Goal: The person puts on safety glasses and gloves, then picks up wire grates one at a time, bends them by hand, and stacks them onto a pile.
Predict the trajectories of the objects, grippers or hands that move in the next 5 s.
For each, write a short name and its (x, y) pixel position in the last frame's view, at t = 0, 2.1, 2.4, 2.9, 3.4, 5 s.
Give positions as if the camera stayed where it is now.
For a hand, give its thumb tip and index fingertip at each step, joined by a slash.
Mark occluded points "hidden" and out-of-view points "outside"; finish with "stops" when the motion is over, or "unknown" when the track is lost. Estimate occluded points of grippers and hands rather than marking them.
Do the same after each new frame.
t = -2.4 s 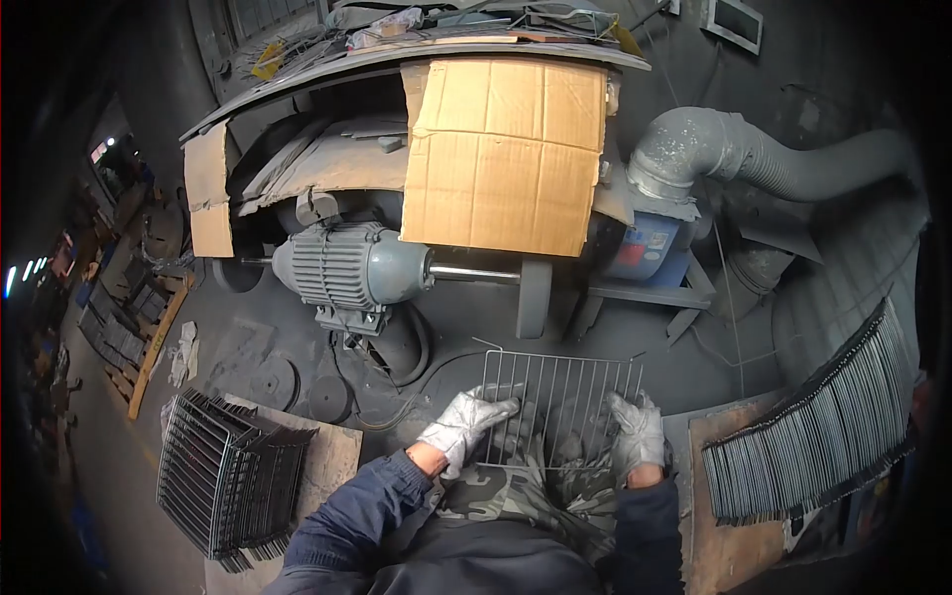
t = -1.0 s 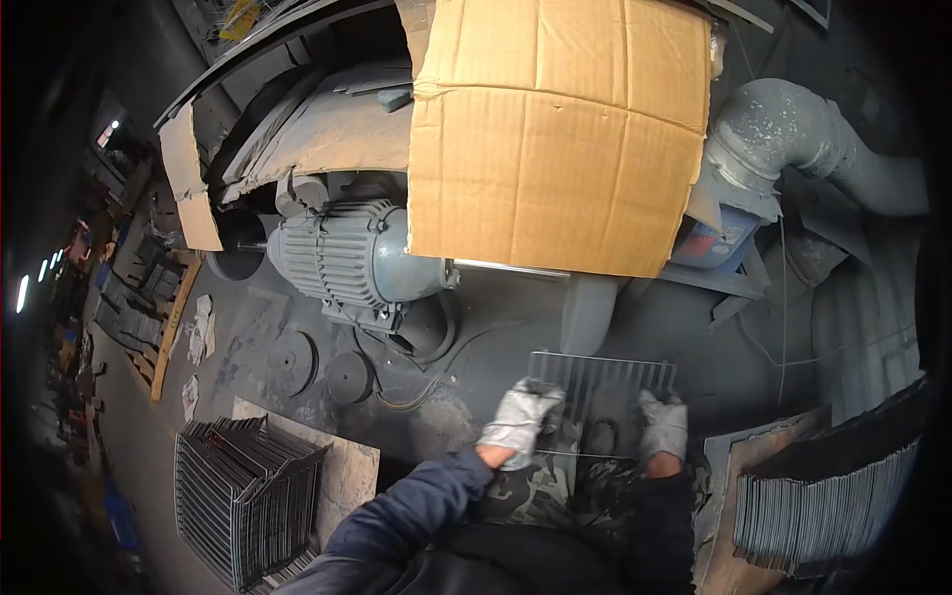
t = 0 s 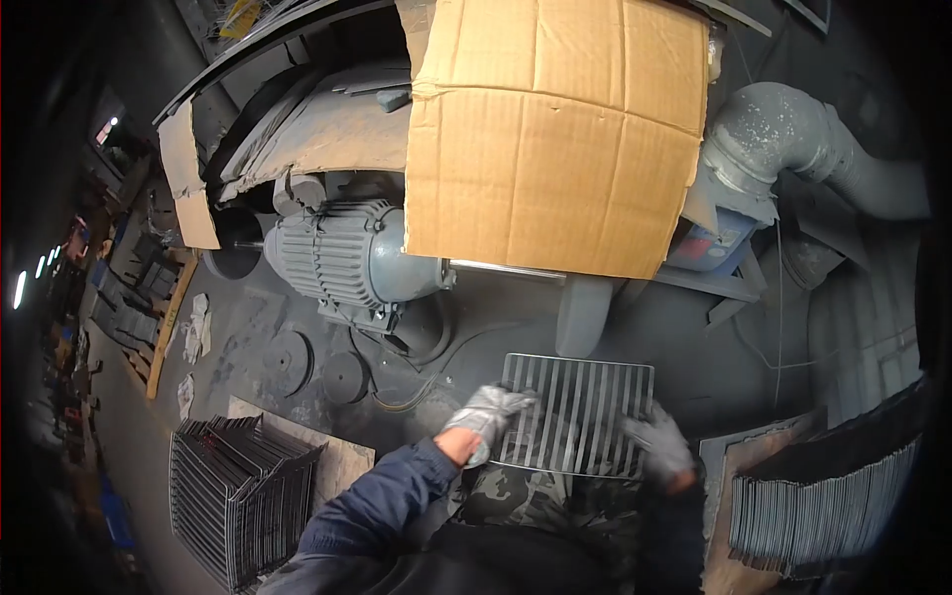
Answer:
metal wire grate: (574, 416) (616, 432) (583, 424) (563, 404) (599, 408) (502, 394)
left hand: (528, 406)/(532, 392) (558, 457)/(545, 427) (527, 409)/(523, 402) (519, 388)/(512, 383) (553, 390)/(547, 382) (459, 373)/(467, 370)
right hand: (629, 420)/(627, 400) (603, 484)/(614, 453) (651, 437)/(672, 413) (604, 395)/(607, 388) (635, 402)/(640, 395) (573, 385)/(550, 383)

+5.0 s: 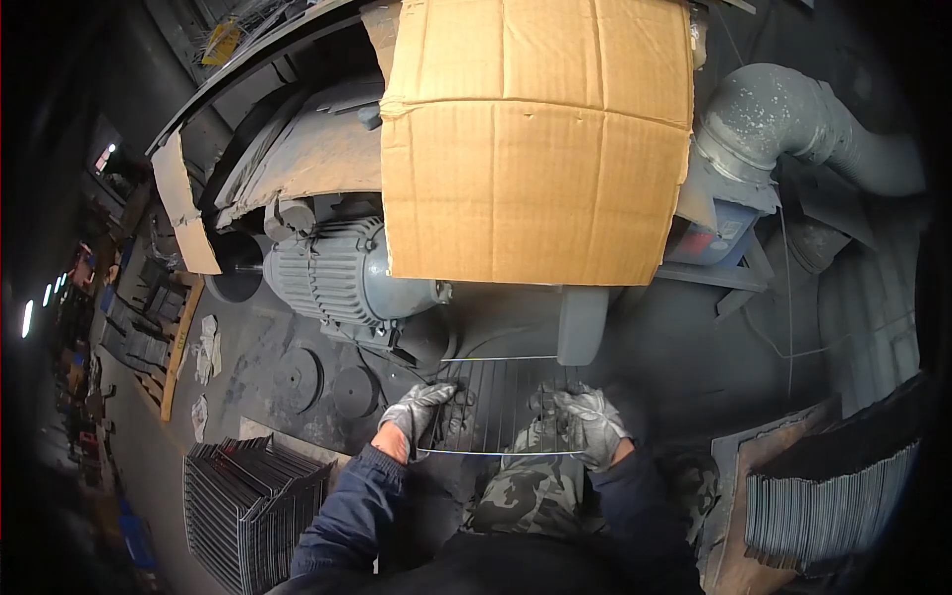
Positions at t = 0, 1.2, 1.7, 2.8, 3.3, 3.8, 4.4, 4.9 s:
metal wire grate: (504, 406) (580, 496) (608, 527) (604, 410) (534, 432) hidden hidden hidden
left hand: (459, 387)/(468, 383) (519, 498)/(515, 470) (547, 511)/(544, 486) (560, 410)/(548, 404) (492, 436)/(489, 421) (606, 499)/(611, 486) (594, 503)/(598, 492) (613, 534)/(623, 521)
right hand: (576, 394)/(552, 393) (660, 492)/(658, 464) (708, 507)/(706, 479) (641, 407)/(649, 398) (584, 425)/(591, 411) unknown

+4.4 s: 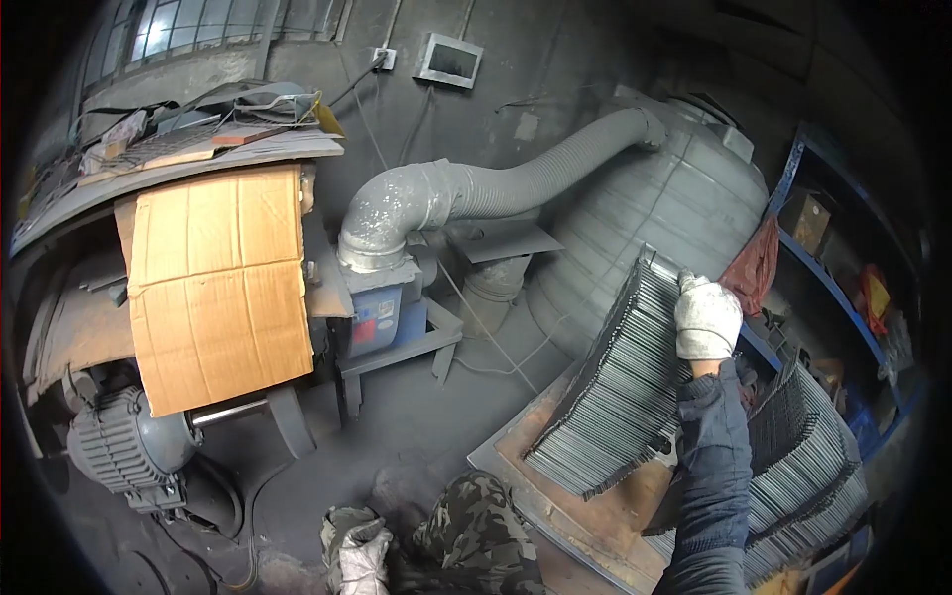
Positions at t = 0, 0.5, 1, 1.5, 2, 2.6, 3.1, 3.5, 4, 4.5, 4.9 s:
metal wire grate: (677, 280) (695, 304) (698, 311) hidden hidden hidden hidden hidden hidden hidden hidden
metal wire grate: hidden hidden hidden hidden hidden hidden hidden (280, 564) (353, 487) (304, 507) (341, 488)
left hand: (386, 536)/(381, 526) (405, 540)/(404, 528) (404, 556)/(401, 529) (368, 556)/(358, 551) unknown
right hand: (693, 290)/(691, 284) (653, 321)/(686, 285) (650, 331)/(682, 298) (482, 468)/(511, 414) (399, 553)/(388, 514) (413, 551)/(404, 517) (399, 559)/(385, 522) (335, 550)/(326, 537) (378, 461)/(379, 458) (329, 479)/(332, 472) (360, 462)/(363, 457)

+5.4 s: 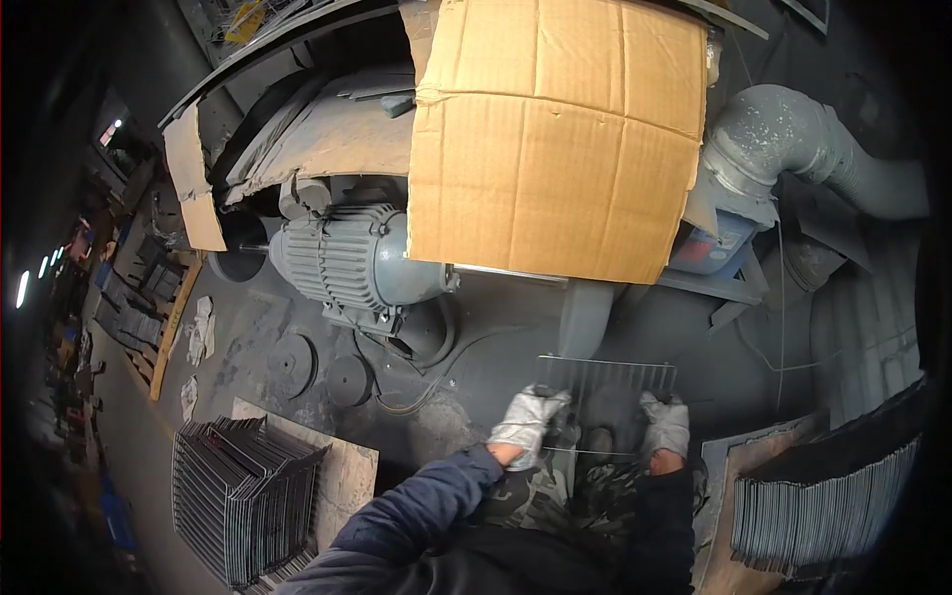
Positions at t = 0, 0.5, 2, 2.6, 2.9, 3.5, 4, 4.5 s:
metal wire grate: (605, 408) (613, 408) (517, 398) (660, 453) (671, 473) (634, 480) (605, 443) (605, 406)
left hand: (562, 396)/(559, 402) (571, 393)/(567, 403) (477, 382)/(490, 381) (608, 430)/(625, 423) (605, 483)/(621, 454) (572, 494)/(578, 465) (540, 454)/(541, 434) (569, 398)/(565, 389)
right hand: (638, 394)/(644, 388) (648, 391)/(655, 387) (598, 379)/(572, 380) (718, 473)/(717, 451) (757, 491)/(759, 462) (723, 506)/(751, 473) (667, 458)/(688, 422) (647, 399)/(652, 390)

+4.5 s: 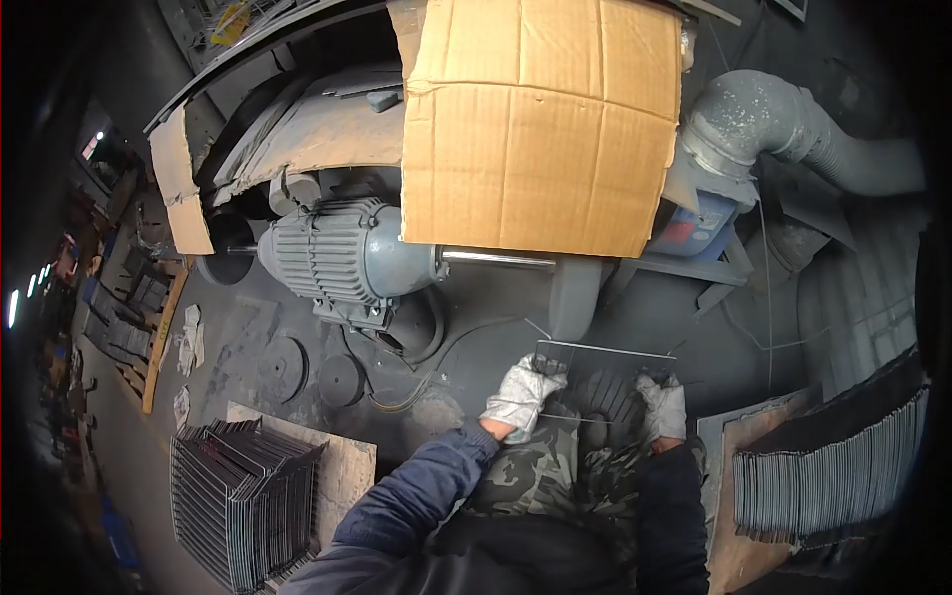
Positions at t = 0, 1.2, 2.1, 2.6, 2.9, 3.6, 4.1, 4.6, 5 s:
metal wire grate: (598, 387) (540, 389) (595, 396) (600, 390) (521, 391) (516, 392) (555, 390) (568, 407) (498, 380)
left hand: (563, 380)/(558, 372) (502, 387)/(497, 385) (549, 403)/(543, 395) (566, 375)/(558, 375) (489, 376)/(488, 380) (483, 377)/(484, 381) (520, 374)/(514, 380) (531, 391)/(539, 383) (452, 362)/(471, 358)
right hand: (639, 377)/(644, 369) (586, 373)/(593, 360) (651, 427)/(650, 412) (638, 386)/(643, 380) (565, 383)/(572, 380) (558, 381)/(566, 376) (595, 377)/(604, 366) (630, 404)/(618, 398) (570, 368)/(549, 364)

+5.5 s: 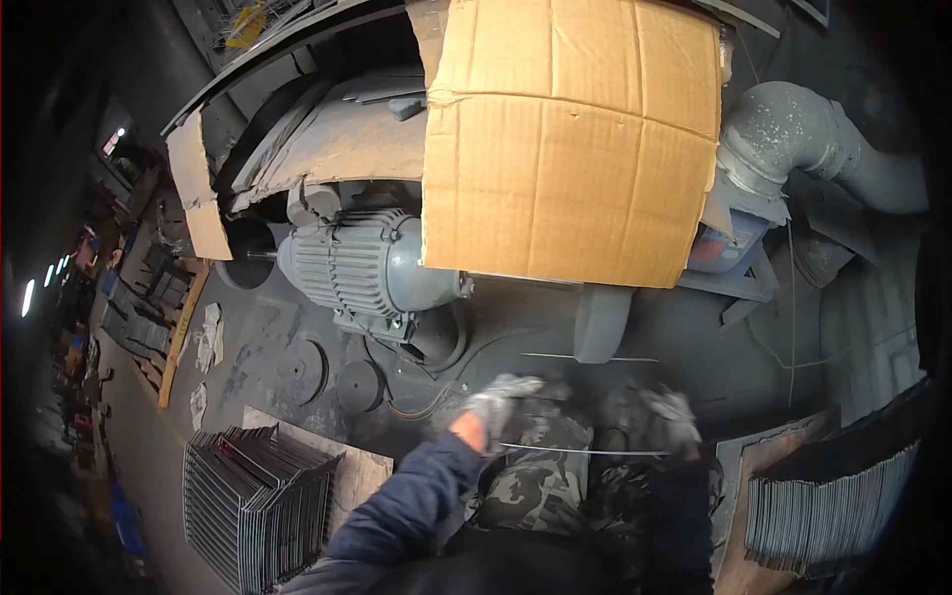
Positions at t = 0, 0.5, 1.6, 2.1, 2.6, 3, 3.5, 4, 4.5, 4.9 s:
metal wire grate: (589, 403) (539, 468) (579, 492) (601, 498) hidden hidden hidden hidden hidden hidden
left hand: (540, 383)/(556, 382) (484, 463)/(491, 446) (511, 483)/(507, 475) (529, 485)/(518, 447) (574, 472)/(568, 446) (567, 474)/(560, 453) (565, 458)/(558, 441) (562, 476)/(555, 453) (264, 570)/(232, 549) (188, 495)/(183, 490)
right hand: (655, 395)/(632, 390) (605, 462)/(598, 438) (684, 473)/(682, 444) (680, 514)/(694, 486) unknown

